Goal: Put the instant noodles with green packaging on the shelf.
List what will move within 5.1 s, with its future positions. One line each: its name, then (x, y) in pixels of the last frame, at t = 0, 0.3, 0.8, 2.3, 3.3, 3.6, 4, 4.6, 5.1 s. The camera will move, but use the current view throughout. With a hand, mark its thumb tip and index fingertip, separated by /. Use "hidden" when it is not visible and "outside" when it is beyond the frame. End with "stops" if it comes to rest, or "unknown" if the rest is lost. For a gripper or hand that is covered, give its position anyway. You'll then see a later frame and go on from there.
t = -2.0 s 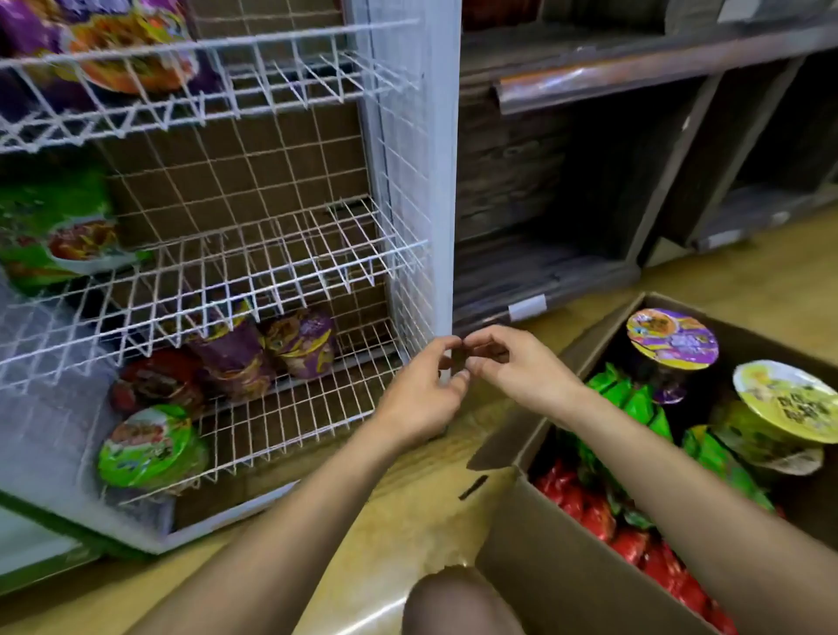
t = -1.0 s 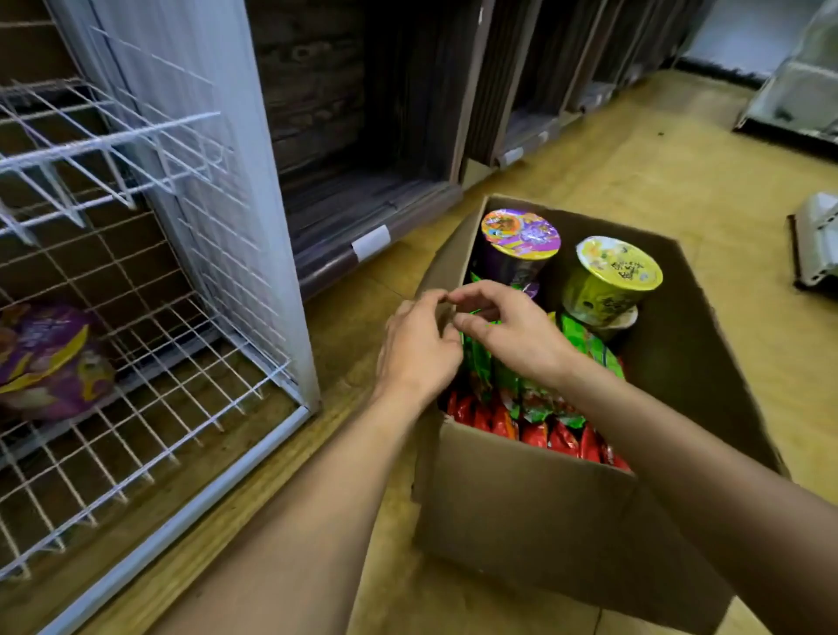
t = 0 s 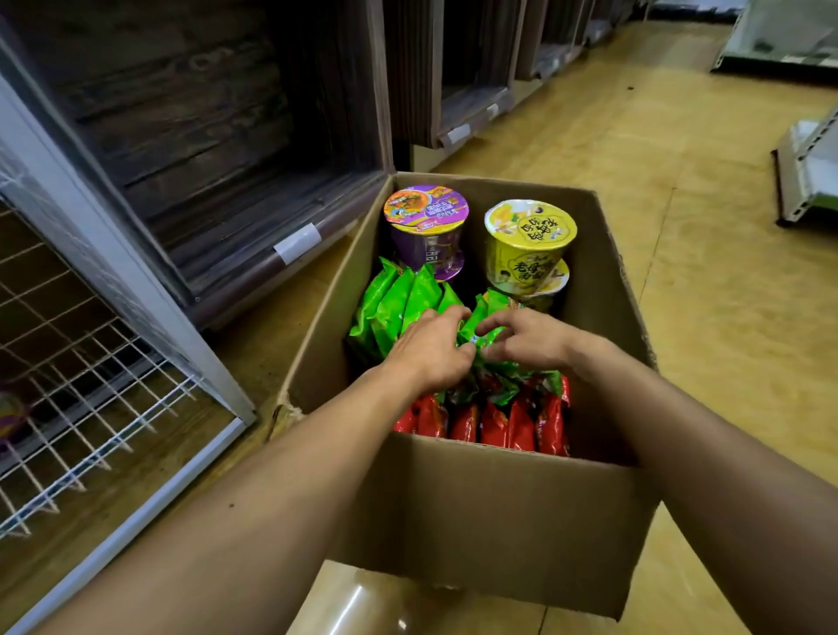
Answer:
green instant noodle packet: (449, 314) (447, 320) (448, 328) (404, 294) (407, 295) (396, 294) (369, 299) (421, 355) (403, 345)
green instant noodle packet: (513, 343) (518, 329) (517, 330) (490, 362) (526, 300) (532, 272) (458, 289) (436, 297) (410, 280)
left hand: (474, 344)/(466, 308) (464, 350)/(461, 315) (461, 341)/(460, 312) (389, 252)/(373, 260) (394, 256)/(378, 251) (380, 259)/(368, 255) (387, 267)/(392, 261) (370, 211)/(404, 242) (390, 236)/(378, 239)
right hand: (482, 353)/(474, 328) (498, 382)/(478, 334) (516, 338)/(515, 327) (473, 355)/(459, 317) (592, 255)/(590, 247) (600, 231)/(601, 220) (509, 241)/(498, 232) (485, 241)/(473, 231) (429, 202)/(449, 212)

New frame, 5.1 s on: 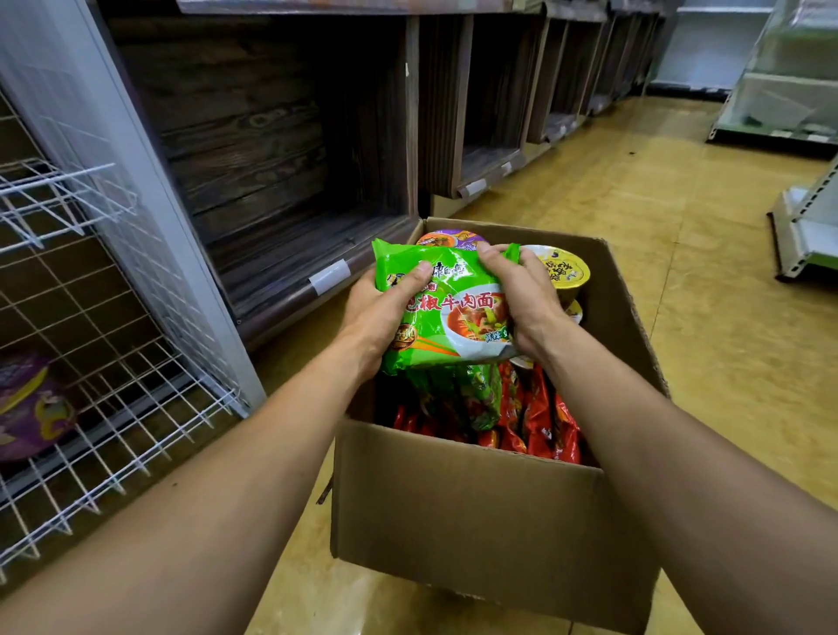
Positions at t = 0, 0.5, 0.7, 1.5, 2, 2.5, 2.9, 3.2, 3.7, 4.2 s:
green instant noodle packet: (439, 364) (427, 363) (425, 358) (329, 315) hidden hidden hidden hidden hidden hidden
green instant noodle packet: (448, 306) (443, 305) (436, 297) (350, 282) (225, 317) outside outside outside outside outside
left hand: (434, 268)/(420, 271) (424, 265)/(414, 270) (419, 256)/(411, 264) (306, 227)/(311, 251) (149, 254)/(147, 280) outside unknown
right hand: (469, 241)/(482, 251) (484, 259)/(473, 267) (479, 251)/(468, 257) (384, 206)/(383, 239) (260, 233)/(262, 267) outside/(10, 229) outside outside outside outside

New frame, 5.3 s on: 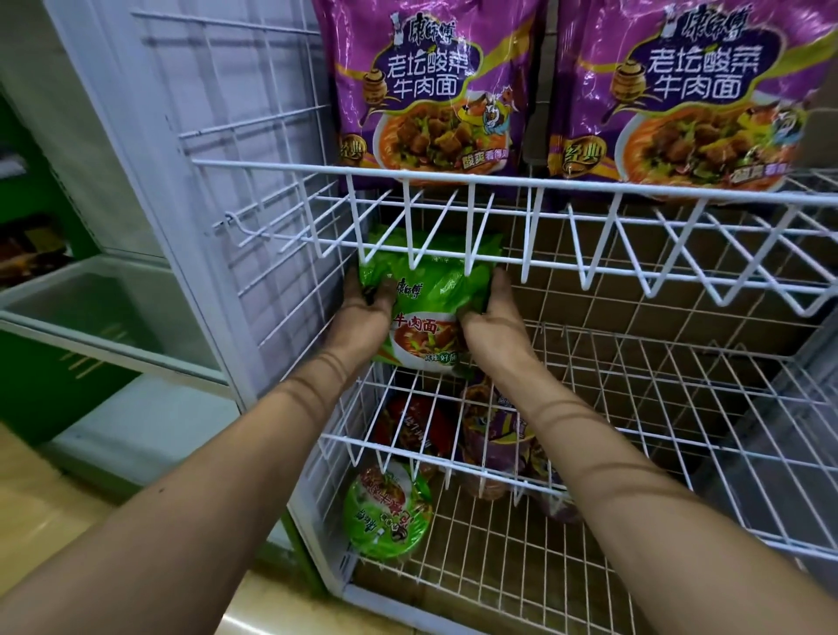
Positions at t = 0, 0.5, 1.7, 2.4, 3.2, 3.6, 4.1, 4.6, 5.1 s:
green instant noodle packet: (429, 245) (431, 246) (595, 409) hidden hidden hidden hidden hidden hidden
green instant noodle packet: (427, 308) (425, 310) (443, 324) (443, 324) hidden hidden hidden hidden hidden
left hand: (396, 278)/(366, 265) (413, 303)/(361, 275) outside unknown
right hand: (462, 310)/(487, 261) (491, 328)/(514, 277) outside unknown

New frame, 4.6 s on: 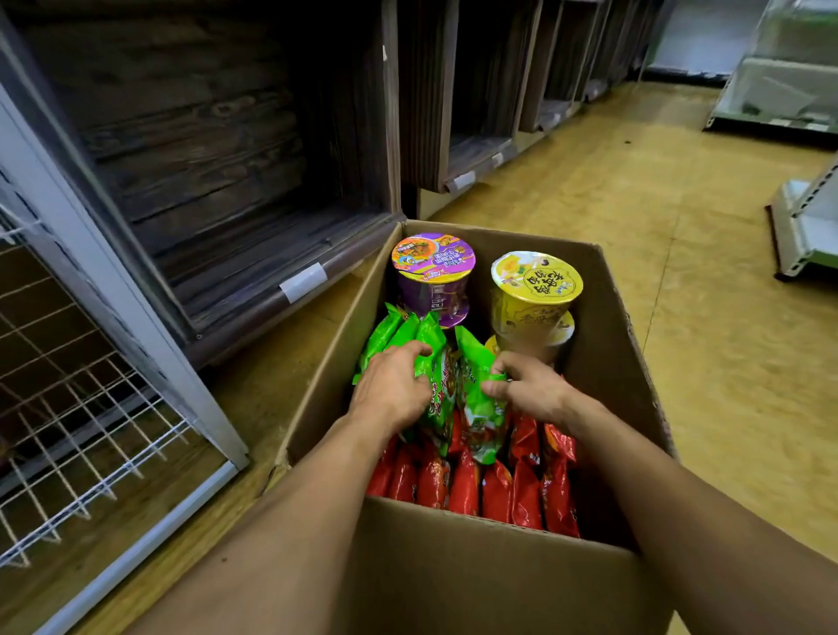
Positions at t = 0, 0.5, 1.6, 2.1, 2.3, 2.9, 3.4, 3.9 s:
green instant noodle packet: (482, 393) (477, 361) (461, 344) (466, 329) (481, 333) (516, 331) (522, 346) (505, 354)
green instant noodle packet: (435, 369) (435, 369) (435, 369) (435, 369) (435, 369) (432, 376) (431, 382) (424, 354)
left hand: (421, 375)/(427, 343) (442, 329)/(413, 314) (399, 311)/(416, 323) (406, 299)/(418, 304) (428, 297)/(433, 303) (429, 404)/(396, 383) (408, 379)/(414, 366) (385, 317)/(398, 312)
right hand: (480, 384)/(494, 383) (504, 318)/(518, 319) (503, 272)/(486, 301) (505, 286)/(498, 294) (507, 299)/(499, 301) (552, 280)/(542, 290) (556, 294)/(546, 303) (530, 292)/(522, 304)

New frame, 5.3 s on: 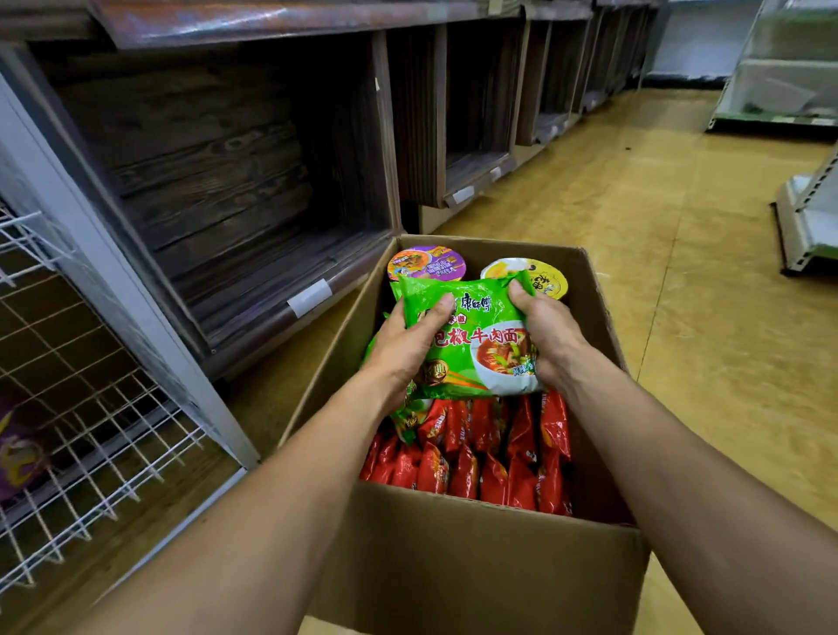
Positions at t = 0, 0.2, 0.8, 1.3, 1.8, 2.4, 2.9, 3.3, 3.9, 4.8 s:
green instant noodle packet: (471, 336) (468, 334) (409, 324) (265, 329) (61, 354) outside outside outside outside outside
green instant noodle packet: (439, 394) (443, 391) (395, 387) hidden hidden hidden hidden hidden outside outside
left hand: (459, 299)/(441, 295) (446, 294)/(439, 299) (373, 286)/(378, 292) (187, 281)/(201, 294) outside unknown
right hand: (502, 284)/(493, 296) (502, 280)/(492, 292) (433, 264)/(426, 272) (274, 240)/(267, 270) outside outside outside outside outside outside

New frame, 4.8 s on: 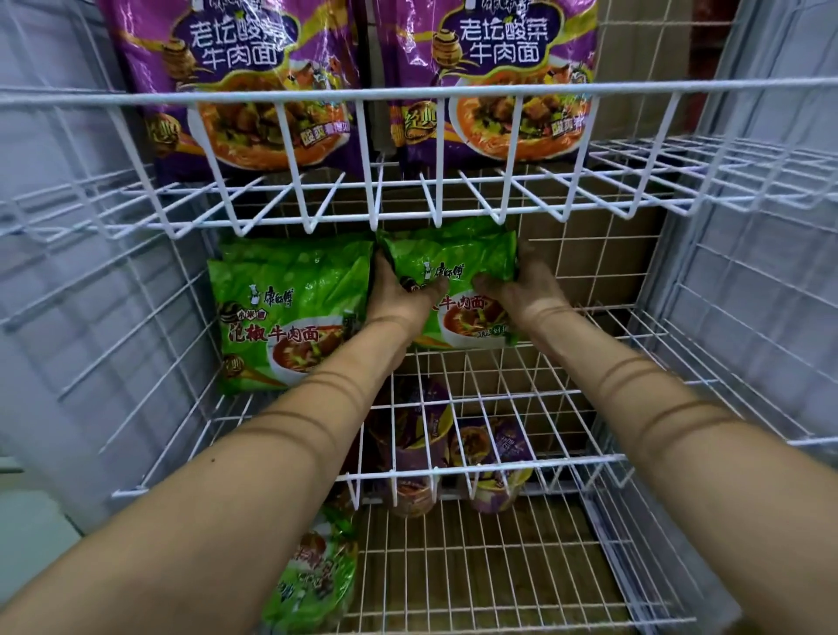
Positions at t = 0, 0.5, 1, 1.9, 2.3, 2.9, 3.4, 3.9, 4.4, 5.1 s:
left hand: (447, 276)/(378, 240) (414, 304)/(362, 280) (413, 309)/(412, 312) (612, 376)/(584, 314) outside outside outside outside outside outside
right hand: (471, 282)/(490, 251) (472, 295)/(486, 276) (493, 312)/(514, 283) (626, 390)/(610, 352) outside outside outside outside outside outside

